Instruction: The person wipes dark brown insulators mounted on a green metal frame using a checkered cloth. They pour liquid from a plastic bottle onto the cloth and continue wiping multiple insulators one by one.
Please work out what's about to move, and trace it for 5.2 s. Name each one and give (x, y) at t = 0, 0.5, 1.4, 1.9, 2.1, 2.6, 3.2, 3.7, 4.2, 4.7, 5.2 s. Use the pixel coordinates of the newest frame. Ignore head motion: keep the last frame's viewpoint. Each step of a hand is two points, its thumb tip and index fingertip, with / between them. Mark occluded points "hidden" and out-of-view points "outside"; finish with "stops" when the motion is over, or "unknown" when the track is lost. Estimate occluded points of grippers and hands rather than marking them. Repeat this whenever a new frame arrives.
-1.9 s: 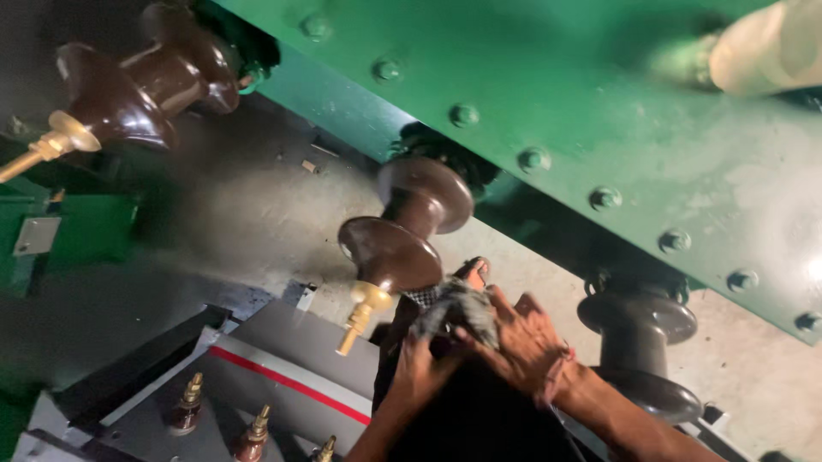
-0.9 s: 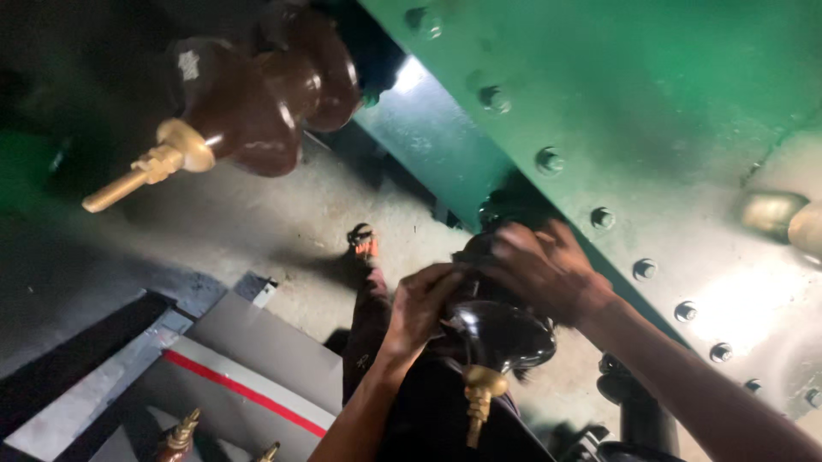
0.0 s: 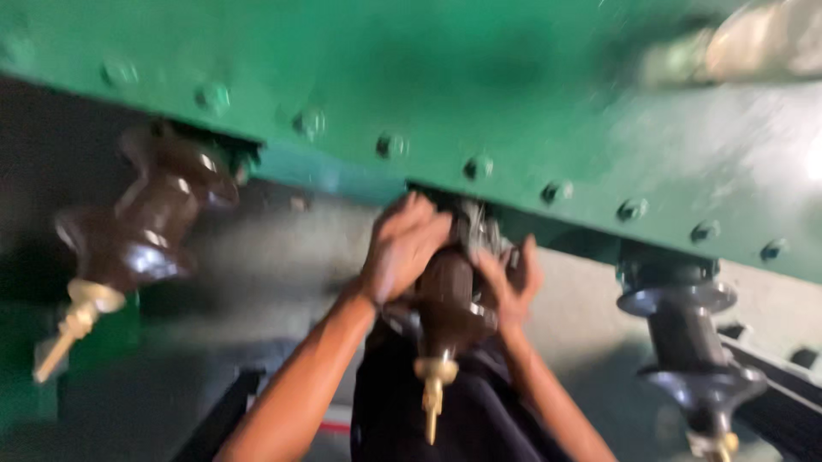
checkered cloth: (479, 234) (479, 217) (467, 222) (476, 249) (457, 218) (442, 273) (394, 264) (542, 283) (409, 253) (432, 213) (404, 220)
left hand: (449, 227)/(447, 221) (449, 243)/(444, 243) (393, 236)/(394, 227) (421, 276)/(438, 270) (424, 265)/(447, 261) (408, 256)/(427, 251) (400, 309)/(412, 309) (449, 268)/(479, 264) (418, 287)/(434, 286) (461, 249)/(452, 261) (450, 255)/(450, 264)
right hand: (481, 251)/(505, 250) (480, 241)/(504, 245) (489, 237)/(475, 243) (469, 252)/(466, 248) (485, 241)/(502, 242) (480, 274)/(477, 265) (469, 326)/(437, 296) (523, 285)/(529, 270) (526, 291)/(509, 294) (510, 276)/(508, 266) (492, 270)/(486, 248)

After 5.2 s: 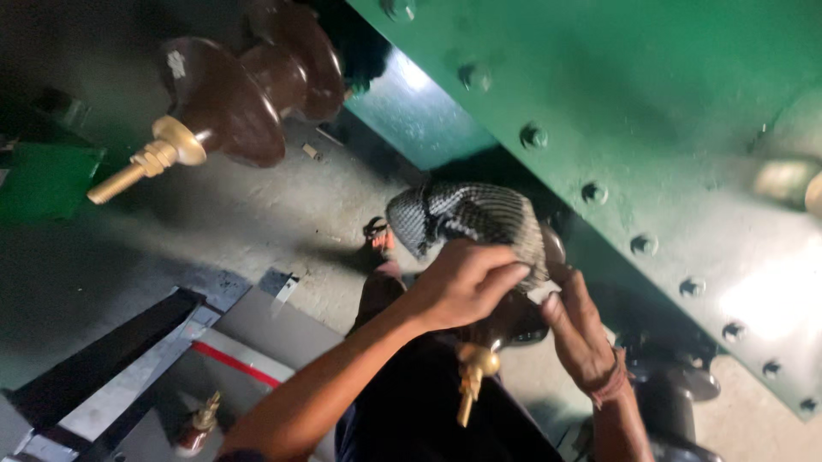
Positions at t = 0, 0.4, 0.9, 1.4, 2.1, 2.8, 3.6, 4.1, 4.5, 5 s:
checkered cloth: (475, 216) (467, 243) (461, 254) (505, 249) (525, 260) (442, 251) (459, 213) (382, 242) (457, 294) (440, 234)
left hand: (512, 267)/(503, 275) (427, 226)/(432, 220) (453, 259)/(453, 250) (506, 237)/(511, 220) (497, 240)/(508, 222) (433, 235)/(449, 234) (471, 272)/(456, 275) (382, 226)/(404, 246) (373, 268)/(393, 264) (456, 317)/(443, 312)
right hand: (543, 295)/(536, 273) (520, 290)/(532, 265) (546, 317)/(552, 304) (509, 314)/(512, 326) (507, 308)/(509, 321) (595, 394)/(627, 382) (609, 451)/(631, 419) (599, 443)/(624, 436) outside (482, 373)/(491, 366)

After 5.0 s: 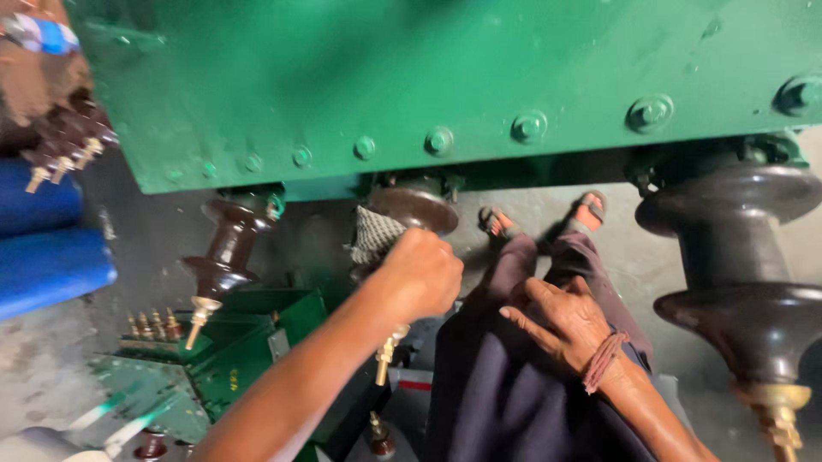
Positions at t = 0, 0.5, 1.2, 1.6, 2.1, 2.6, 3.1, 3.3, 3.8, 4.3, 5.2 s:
checkered cloth: (375, 236) (458, 268) (474, 256) (420, 210) (433, 206) (468, 196) (451, 175) (521, 199) (478, 198) (513, 207) (444, 213)
left hand: (449, 282)/(435, 286) (425, 284)/(447, 271) (347, 282)/(359, 268) (369, 256)/(391, 247) (371, 249)/(393, 248) (380, 248)/(400, 247) (387, 237)/(405, 237) (385, 236)/(403, 237) (462, 256)/(478, 246) (443, 258)/(458, 244) (442, 229)/(427, 210)
right hand: (506, 316)/(524, 302) (469, 315)/(470, 281) (427, 258)/(413, 288) (438, 255)/(427, 248) (429, 213)/(473, 198) (462, 200)/(503, 179) (456, 193)/(476, 179) (497, 208)/(523, 184) (507, 193)/(519, 178) (501, 207)/(515, 198) (560, 232)/(558, 219)

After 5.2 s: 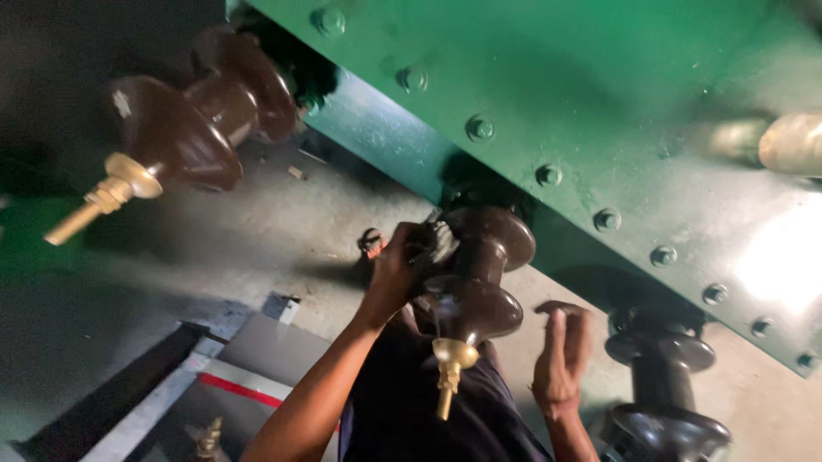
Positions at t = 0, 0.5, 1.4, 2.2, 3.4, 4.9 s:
checkered cloth: (434, 241) (461, 230) (491, 242) (357, 228) (303, 278) (469, 193)
left hand: (425, 254)/(416, 227) (478, 228)/(501, 196) (473, 239)/(494, 225) (378, 254)/(394, 233) (279, 283)/(246, 236) (464, 283)/(454, 281)
right hand: (551, 321)/(549, 310) (507, 298)/(501, 307) (513, 288)/(507, 294) (622, 407)/(664, 393) (602, 380)/(631, 362) (601, 395)/(639, 399)

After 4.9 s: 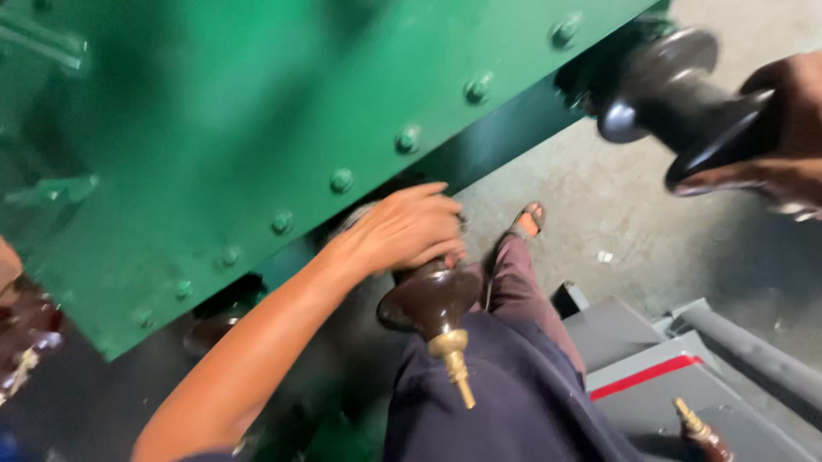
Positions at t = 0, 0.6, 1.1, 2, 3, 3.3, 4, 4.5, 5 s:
checkered cloth: (360, 216) (381, 239) (374, 238) (471, 194) (353, 284) (367, 302) (459, 209) (539, 224) (434, 252)
left hand: (441, 257)/(438, 262) (377, 262)/(383, 251) (394, 243)/(371, 238) (410, 219)/(413, 206) (439, 257)/(426, 268) (346, 309)/(352, 296) (448, 298)/(446, 293) (527, 261)/(513, 256) (442, 317)/(434, 311)
right hand: (652, 176)/(707, 121) (650, 194)/(719, 140) (657, 200)/(736, 140) (671, 172)/(733, 73) (682, 198)/(710, 114) (692, 209)/(723, 123) (689, 221)/(723, 142) (684, 206)/(702, 136) (670, 201)/(681, 130)

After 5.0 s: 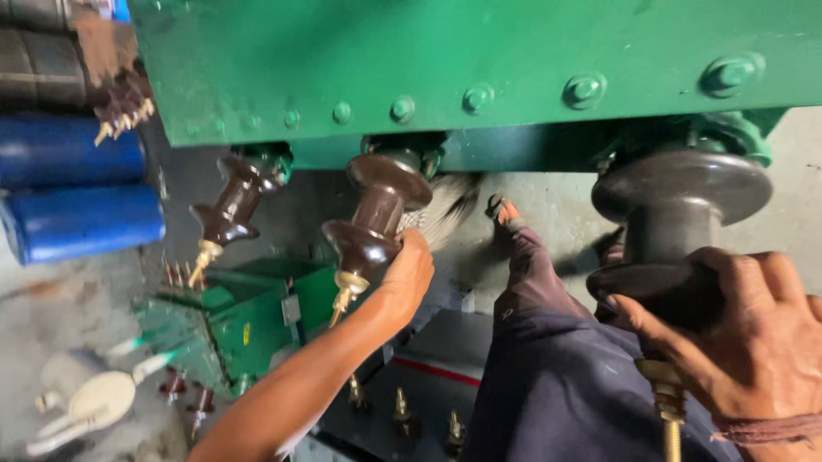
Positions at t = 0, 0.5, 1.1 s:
checkered cloth: (439, 212) (459, 232) (529, 281)
left hand: (410, 265)/(408, 257) (418, 257)/(415, 250) (467, 310)/(477, 312)
right hand: (631, 311)/(704, 257) (625, 310)/(703, 247) (532, 346)/(550, 288)

